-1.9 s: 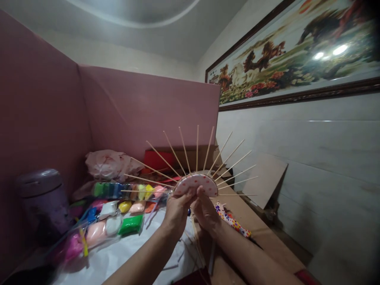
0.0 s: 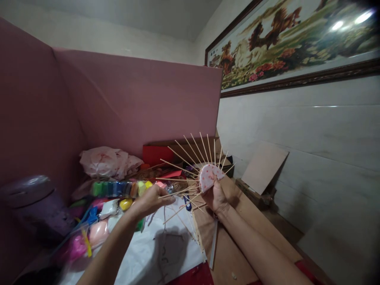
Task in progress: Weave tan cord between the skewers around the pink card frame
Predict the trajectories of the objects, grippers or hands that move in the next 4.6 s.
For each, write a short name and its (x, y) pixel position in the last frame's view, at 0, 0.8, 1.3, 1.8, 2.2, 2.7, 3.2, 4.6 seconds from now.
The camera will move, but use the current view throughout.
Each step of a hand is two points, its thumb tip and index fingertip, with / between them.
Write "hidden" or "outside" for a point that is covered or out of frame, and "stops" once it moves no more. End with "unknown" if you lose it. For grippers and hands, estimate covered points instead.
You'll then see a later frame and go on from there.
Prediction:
tan cord: (177, 192) (179, 189) (174, 185) (200, 204) (201, 196) (189, 192) (177, 181) (197, 208)
left hand: (176, 199)/(164, 206) (177, 193)/(175, 199) (167, 184)/(161, 192) (206, 228)/(204, 235) (205, 219)/(202, 225) (178, 200)/(177, 207) (160, 183)/(157, 192) (201, 231)/(200, 235)

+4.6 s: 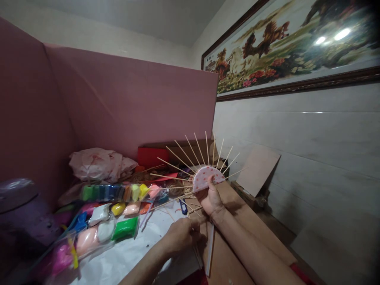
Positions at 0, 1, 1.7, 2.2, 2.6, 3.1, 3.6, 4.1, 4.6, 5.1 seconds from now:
pink semicircular card frame with skewers: (207, 177) (212, 176) (212, 176) (212, 176) (210, 177) (206, 180) (203, 181) (200, 184) (198, 187) (198, 188)
tan cord: (194, 212) (176, 192) (170, 191) (196, 209) (194, 212) (184, 210) (184, 205) (180, 200) (180, 196) (179, 197)
left hand: (198, 236)/(197, 240) (163, 197)/(161, 204) (151, 193)/(150, 202) (188, 238)/(193, 244) (201, 237)/(196, 241) (190, 199)/(187, 197) (187, 197)/(186, 197) (180, 194)/(181, 195) (180, 195)/(181, 194) (179, 200)/(184, 198)
right hand: (210, 175)/(201, 173) (205, 177)/(204, 173) (207, 176)/(206, 172) (208, 175)/(205, 172) (205, 175)/(203, 172) (201, 179)/(197, 174) (196, 183)/(191, 178) (188, 189)/(190, 191) stops

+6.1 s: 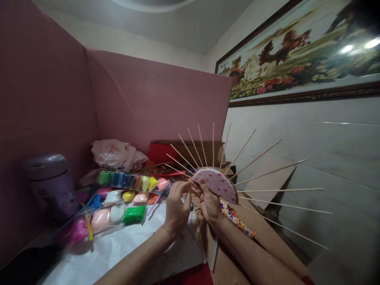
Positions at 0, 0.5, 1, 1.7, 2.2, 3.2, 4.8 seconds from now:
pink semicircular card frame with skewers: (215, 184) (210, 189) (190, 179) (168, 173) (166, 173) (157, 167) (169, 175)
tan cord: (193, 207) (183, 247) (188, 241) (192, 235) (194, 229) (182, 198) (194, 215)
left hand: (189, 192)/(193, 185) (206, 205)/(209, 177) (193, 188)/(193, 174) (172, 174)/(172, 175) (180, 176)/(184, 177) (171, 169)/(169, 169) (180, 174)/(184, 179)

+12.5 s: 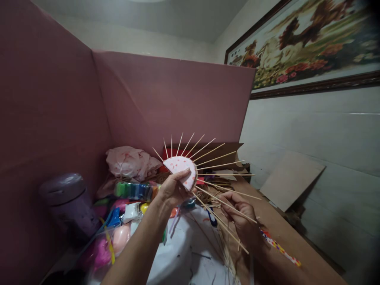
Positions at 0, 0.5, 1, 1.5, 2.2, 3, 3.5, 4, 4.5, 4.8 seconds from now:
pink semicircular card frame with skewers: (182, 169) (171, 166) (181, 171) (191, 175) (173, 170) (179, 173) (207, 185) (203, 185) stops
tan cord: (216, 197) (219, 194) (221, 195) (224, 194) (221, 205) (217, 206) (219, 205) (221, 205) (225, 198) (228, 200)
left hand: (190, 172)/(191, 172) (179, 168)/(180, 166) (187, 173)/(188, 176) (196, 176)/(199, 179) (180, 171)/(181, 171) (186, 177)/(187, 176) (212, 194)/(216, 197) (208, 182)/(215, 193) (207, 182)/(211, 189) (209, 184)/(213, 189)
right hand: (220, 200)/(221, 205) (228, 200)/(229, 199) (232, 194)/(233, 196) (232, 190)/(232, 192) (230, 212)/(230, 209) (226, 201)/(228, 202) unknown

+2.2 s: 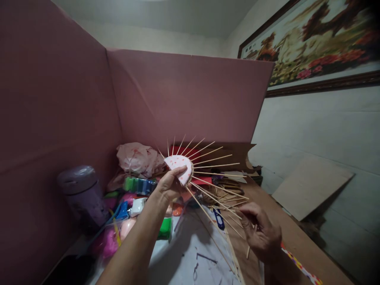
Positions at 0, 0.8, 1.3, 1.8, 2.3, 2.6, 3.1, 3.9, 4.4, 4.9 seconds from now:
pink semicircular card frame with skewers: (180, 167) (187, 171) (216, 185) (211, 185) (209, 182) (210, 183) (195, 174) (186, 172) (187, 174) (203, 181)
tan cord: (229, 207) (225, 207) (227, 207) (230, 207) (234, 200) (237, 202) (237, 194) (242, 195) (242, 196) (236, 196)
left hand: (187, 169)/(188, 169) (194, 175)/(194, 175) (220, 195)/(225, 198) (217, 182)/(224, 193) (216, 181)/(220, 190) (218, 184)/(222, 190) (203, 176)/(204, 175) (193, 176)/(193, 178) (192, 176)/(193, 179) (208, 184)/(212, 187)
right hand: (239, 216)/(239, 213) (235, 203)/(237, 204) unknown

